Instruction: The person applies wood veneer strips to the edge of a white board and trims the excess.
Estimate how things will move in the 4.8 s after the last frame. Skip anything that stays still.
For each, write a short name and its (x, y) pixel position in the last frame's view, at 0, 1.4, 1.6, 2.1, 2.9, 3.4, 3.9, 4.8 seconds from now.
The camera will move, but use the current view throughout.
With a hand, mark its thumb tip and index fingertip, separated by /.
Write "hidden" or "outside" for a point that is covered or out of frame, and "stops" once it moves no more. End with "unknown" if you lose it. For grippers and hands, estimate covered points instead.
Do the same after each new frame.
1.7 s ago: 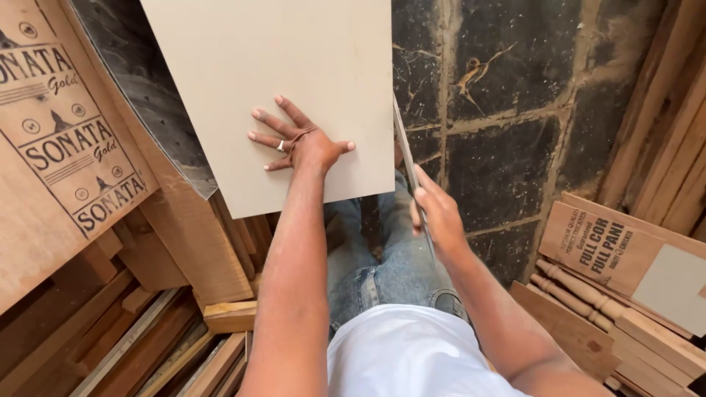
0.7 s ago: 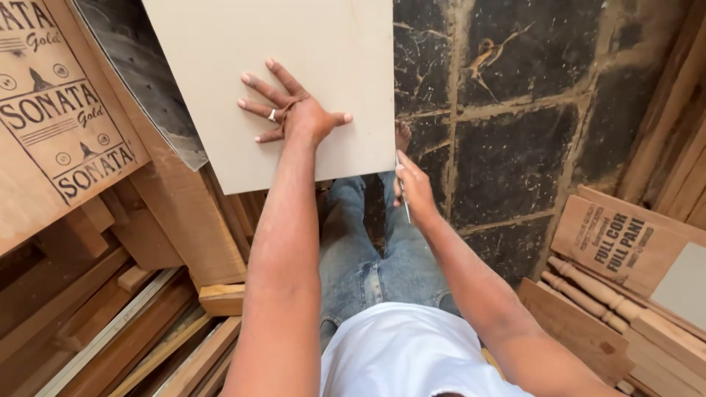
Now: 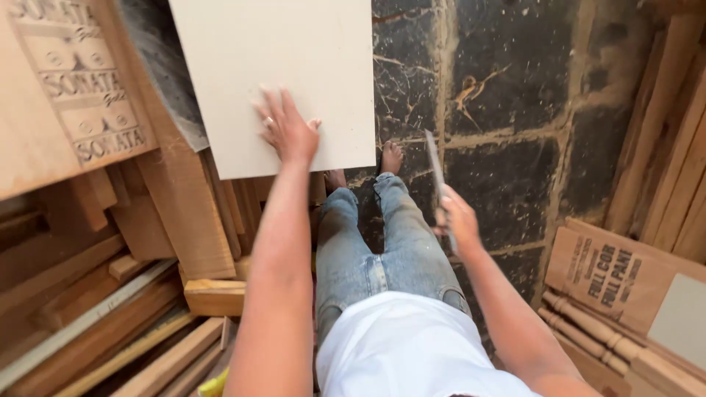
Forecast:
flat metal file: (440, 187) (330, 167) (339, 222) (370, 190) (359, 172) (359, 177) (351, 183) (309, 170)
left hand: (322, 126)/(281, 93) (378, 155)/(366, 150) (382, 193)/(381, 188) (498, 137)/(500, 133) (497, 121)/(495, 115) (491, 116)/(492, 110) (492, 120)/(494, 114) (490, 129)/(494, 123)
right hand: (445, 199)/(441, 185) (399, 160)/(365, 154) (363, 200)/(341, 206) (375, 188)/(361, 179) (361, 171)/(349, 163) (359, 174)/(350, 171) (361, 165)/(350, 161) (304, 165)/(287, 150)

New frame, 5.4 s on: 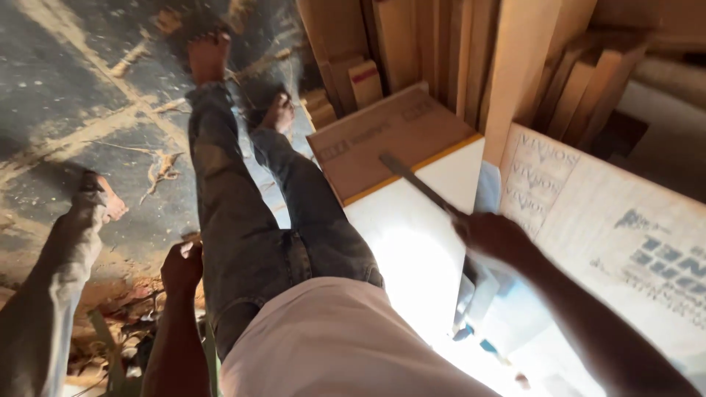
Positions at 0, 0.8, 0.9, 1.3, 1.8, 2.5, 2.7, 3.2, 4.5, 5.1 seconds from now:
flat metal file: (425, 190) (451, 177) (453, 175) (474, 176) (498, 160) (496, 138) (525, 193) (439, 287) outside outside
left hand: (195, 244)/(186, 242) (198, 250)/(183, 250) (197, 248)/(184, 247) (194, 250)/(177, 250) (188, 244)/(170, 245) (350, 190)/(355, 171) (439, 176)/(442, 148) (429, 162)/(440, 142) (408, 190)/(403, 174) (389, 335)/(391, 317)
right hand: (450, 217)/(445, 199) (482, 202)/(475, 187) (481, 202)/(482, 201) (497, 200)/(488, 180) (497, 176)/(486, 161) (512, 177)/(508, 155) (527, 251)/(532, 231) (425, 333)/(434, 317) outside outside

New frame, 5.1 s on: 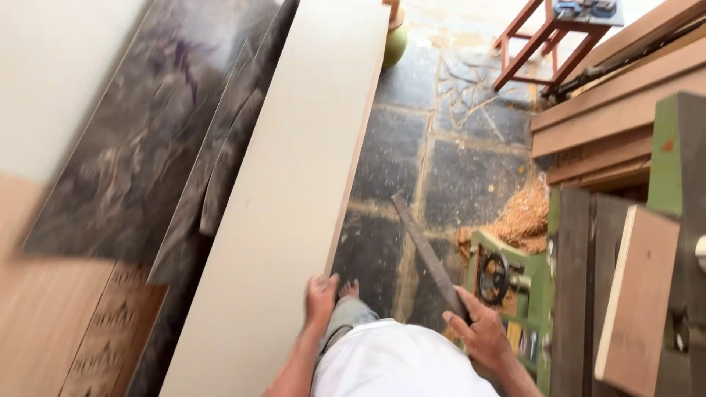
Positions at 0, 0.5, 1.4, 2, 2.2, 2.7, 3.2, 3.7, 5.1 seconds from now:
flat metal file: (430, 259) (438, 124) outside outside outside outside outside outside outside
left hand: (335, 277)/(323, 273) (410, 93)/(419, 107) (338, 11)/(336, 10) (334, 9)/outside (351, 17)/(310, 30) (352, 13)/(317, 34) (350, 13)/(317, 34) (350, 13)/(316, 34) (350, 12)/(310, 29)
right hand: (446, 310)/(456, 283) (469, 143)/(468, 134) outside outside outside outside outside outside outside

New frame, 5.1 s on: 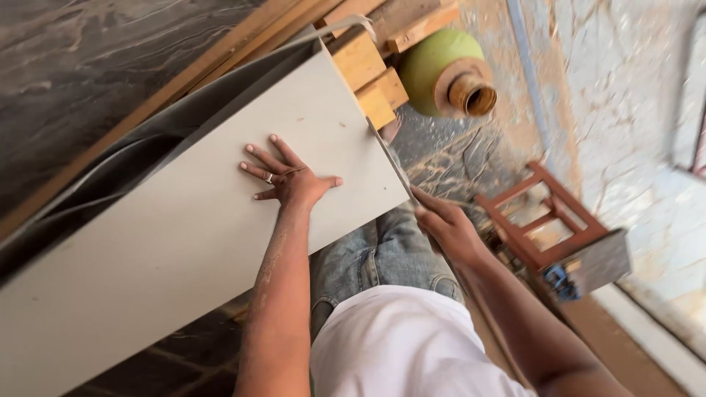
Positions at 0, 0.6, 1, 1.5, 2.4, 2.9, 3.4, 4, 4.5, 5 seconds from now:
flat metal file: (397, 171) (409, 191) (412, 189) (411, 182) (479, 249) (518, 244) (424, 308) outside outside hidden
left hand: (343, 182)/(270, 137) (341, 183)/(264, 140) (339, 181)/(262, 138) (329, 184)/(255, 141) (345, 182)/(300, 157) (410, 285)/(391, 266) (419, 321)/(398, 315) outside outside unknown
right hand: (416, 202)/(410, 182) (413, 202)/(410, 187) (422, 218)/(415, 205) (423, 210)/(417, 192) (482, 257)/(475, 243) (518, 253)/(521, 259) (454, 262)/(442, 247) outside (409, 372)/(392, 351) (465, 280)/(466, 259)

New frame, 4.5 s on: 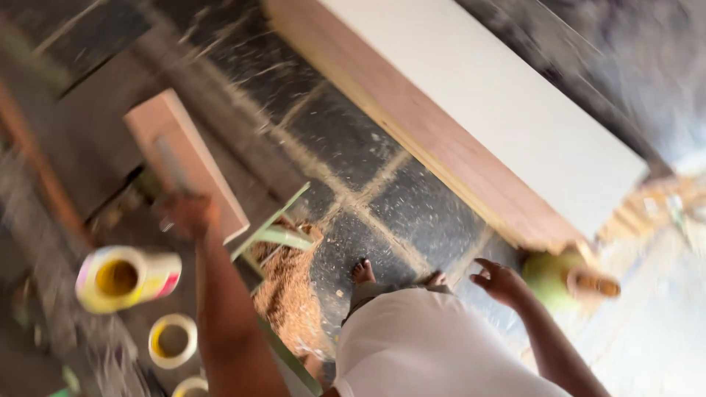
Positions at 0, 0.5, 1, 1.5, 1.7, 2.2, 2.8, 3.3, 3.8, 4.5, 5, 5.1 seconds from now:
dark marble-patterned laminate sheet: (629, 55) (629, 55) (629, 55) (629, 55) (629, 55) (629, 55) (629, 55) (629, 55) (628, 54) (630, 48) (668, 36) (671, 37)
right hand: (470, 278)/(474, 259) (498, 336)/(508, 331) (565, 358)/(571, 349) (703, 342)/(705, 330) outside outside outside outside outside outside outside outside

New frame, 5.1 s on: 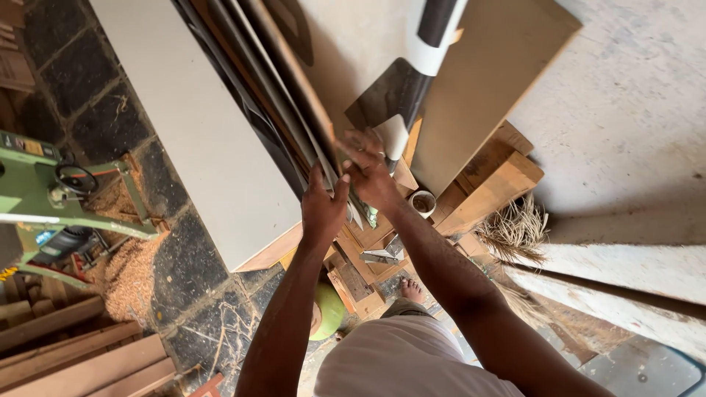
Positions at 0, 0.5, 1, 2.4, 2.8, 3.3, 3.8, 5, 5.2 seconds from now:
dark marble-patterned laminate sheet: (263, 88) (249, 75) (249, 80) (319, 151) stops
white laminate sheet: (289, 97) (287, 124) (290, 136) (366, 116) stops
plywood sheet with black printed logo: (292, 72) (286, 71) (287, 71) (360, 74) stops
left hand: (345, 177)/(324, 158) (336, 182)/(316, 157) (325, 187)/(308, 162) (332, 351)/(320, 341) (322, 381)/(314, 379) outside outside outside outside
right hand: (347, 162)/(337, 140) (338, 180)/(319, 150) (337, 179)/(319, 147) (366, 207)/(380, 184) (349, 251)/(355, 239) (323, 258)/(312, 237) (338, 253)/(326, 232) (313, 340)/(318, 319) (334, 335)/(337, 315)

